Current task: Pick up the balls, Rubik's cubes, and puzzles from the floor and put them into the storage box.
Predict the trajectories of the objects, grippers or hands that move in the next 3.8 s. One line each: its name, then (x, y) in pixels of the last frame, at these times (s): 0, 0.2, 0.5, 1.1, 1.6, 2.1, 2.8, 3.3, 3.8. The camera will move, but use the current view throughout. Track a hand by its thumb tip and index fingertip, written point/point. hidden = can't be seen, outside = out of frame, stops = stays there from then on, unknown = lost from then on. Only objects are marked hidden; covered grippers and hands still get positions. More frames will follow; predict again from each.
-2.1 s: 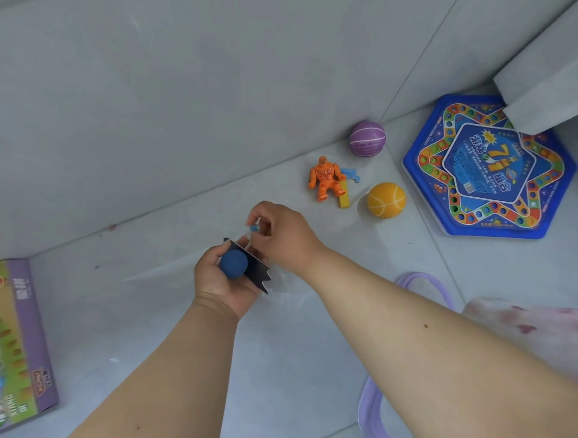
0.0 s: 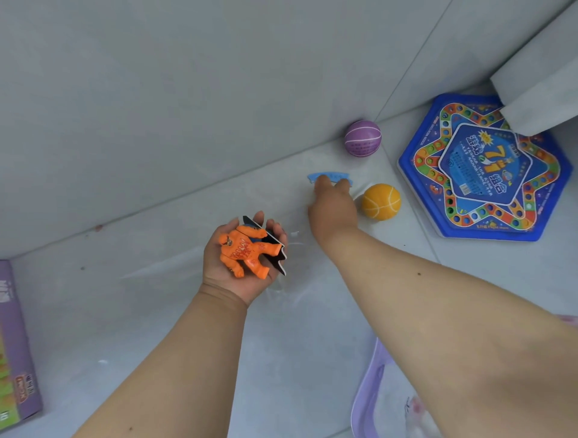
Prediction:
black puzzle piece: hidden (272, 249) (272, 250) (274, 250) (286, 249) (280, 247) (241, 247) outside hidden
orange action figure: hidden (245, 252) (244, 252) (245, 254) (256, 251) (250, 252) (212, 251) outside hidden
light blue puzzle piece: (329, 177) (314, 177) (317, 182) (329, 191) hidden hidden (328, 215) hidden hidden
yellow mini basketball: (381, 201) (381, 201) (381, 201) (381, 201) (384, 193) (352, 146) (309, 158) hidden hidden
purple mini basketball: (362, 138) (362, 138) (362, 138) (362, 138) (362, 138) (335, 146) (287, 161) hidden hidden
right hand: (323, 206)/(322, 183) (324, 195)/(321, 180) (327, 184)/(332, 169) (326, 175)/(320, 176) (357, 195)/(398, 182) (337, 167)/(349, 133) (291, 145)/(299, 142) unknown

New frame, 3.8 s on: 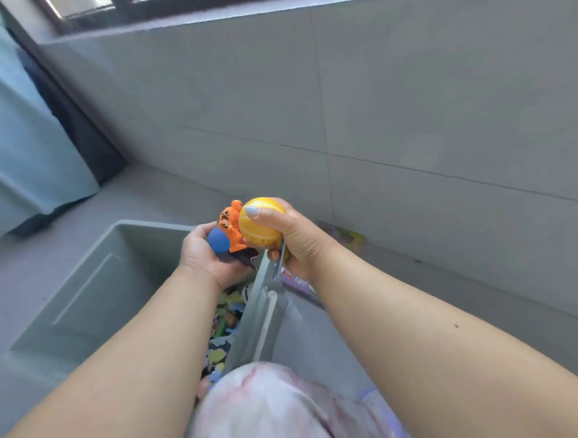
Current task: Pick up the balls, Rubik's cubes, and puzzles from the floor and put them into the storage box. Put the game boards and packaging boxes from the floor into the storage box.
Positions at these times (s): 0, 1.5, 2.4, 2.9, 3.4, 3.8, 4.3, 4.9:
left hand: (229, 223)/(244, 214) (529, 273)/(538, 282) outside outside outside outside outside outside
right hand: (244, 211)/(248, 203) outside outside outside outside outside outside outside

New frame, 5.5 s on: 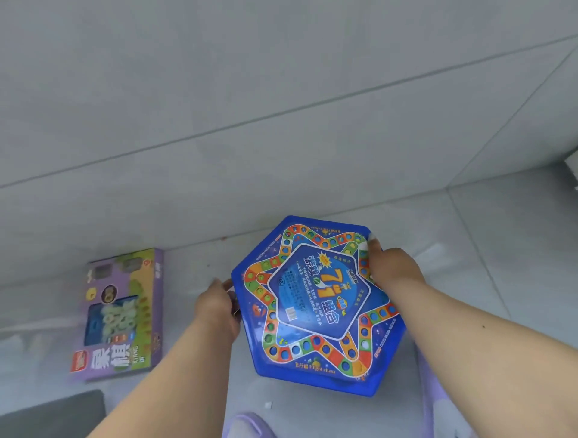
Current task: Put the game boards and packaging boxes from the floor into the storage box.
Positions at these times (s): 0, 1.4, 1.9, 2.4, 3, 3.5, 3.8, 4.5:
blue hexagonal game board: (318, 298) (258, 304) (241, 282) (167, 252) outside outside outside outside
purple chess packaging box: (119, 313) (119, 310) (108, 300) (36, 321) outside outside outside outside
left hand: (219, 279)/(241, 282) (114, 343)/(125, 350) (94, 353)/(95, 365) outside unknown
right hand: (372, 236)/(376, 266) (280, 255)/(295, 265) (269, 253)/(281, 283) (156, 271)/(155, 306) outside outside outside outside

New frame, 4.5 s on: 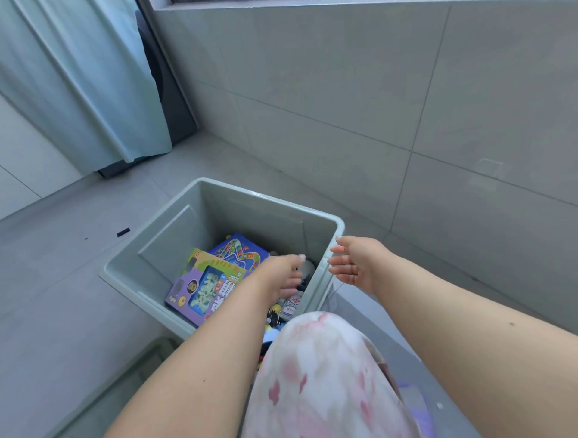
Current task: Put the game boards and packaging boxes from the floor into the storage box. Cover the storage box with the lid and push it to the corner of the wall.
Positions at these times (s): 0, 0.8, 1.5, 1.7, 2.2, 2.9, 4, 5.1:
gray-green storage box: (226, 266) (219, 262) (247, 254) (250, 255) (254, 257) (255, 262) (266, 278) (266, 278)
gray-green ribbed lid: (117, 397) (117, 397) (117, 397) (117, 397) (117, 397) (117, 397) (117, 397) (27, 417)
left hand: (311, 262)/(310, 271) (339, 278)/(323, 279) (372, 254)/(358, 250) (362, 251)/(361, 249) (358, 331)/(335, 320) (345, 317)/(335, 307) (187, 392)/(184, 401) (107, 361)/(92, 370)
right hand: (337, 239)/(333, 253) (413, 237)/(408, 250) (377, 275)/(378, 277) (365, 290)/(376, 262) (346, 284)/(362, 299) (355, 275)/(357, 257) (205, 378)/(204, 385) (164, 352)/(166, 358)

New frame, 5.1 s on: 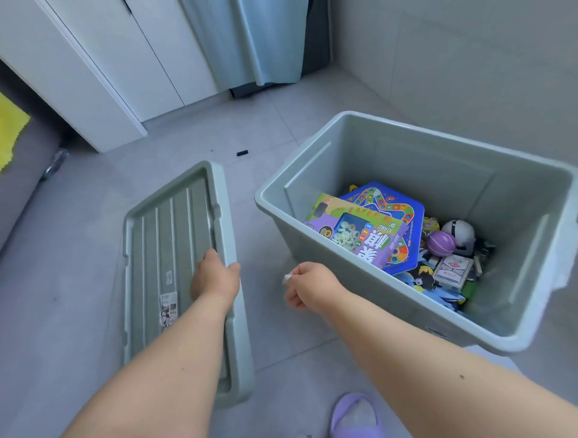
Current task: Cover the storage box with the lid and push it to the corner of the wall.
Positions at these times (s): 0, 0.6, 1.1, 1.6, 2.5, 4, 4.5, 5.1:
gray-green storage box: (415, 230) (415, 230) (415, 230) (415, 230) (440, 239) (444, 234) (441, 234) (436, 237)
gray-green ribbed lid: (179, 284) (336, 173) (448, 216) (423, 204) (465, 196) stops
left hand: (230, 263)/(218, 265) (327, 235)/(325, 220) (351, 238)/(369, 234) (326, 240)/(341, 237) (323, 191)/(296, 194) (331, 192)/(325, 204) (327, 189)/(310, 198) (335, 184)/(322, 196)
right hand: (285, 277)/(288, 284) (445, 186)/(482, 200) outside (557, 278)/(577, 266) outside outside outside outside

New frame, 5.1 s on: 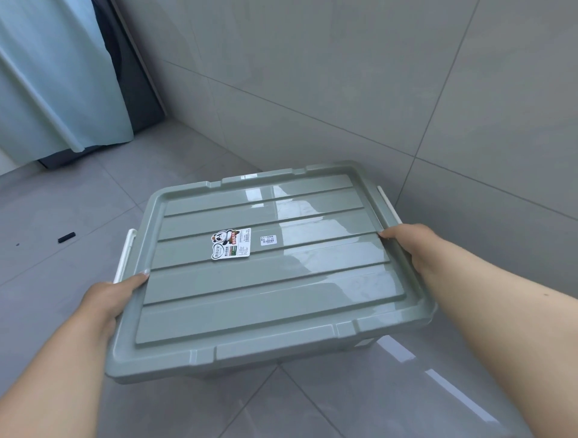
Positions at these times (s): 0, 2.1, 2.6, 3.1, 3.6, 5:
gray-green ribbed lid: (268, 260) hidden hidden hidden outside outside

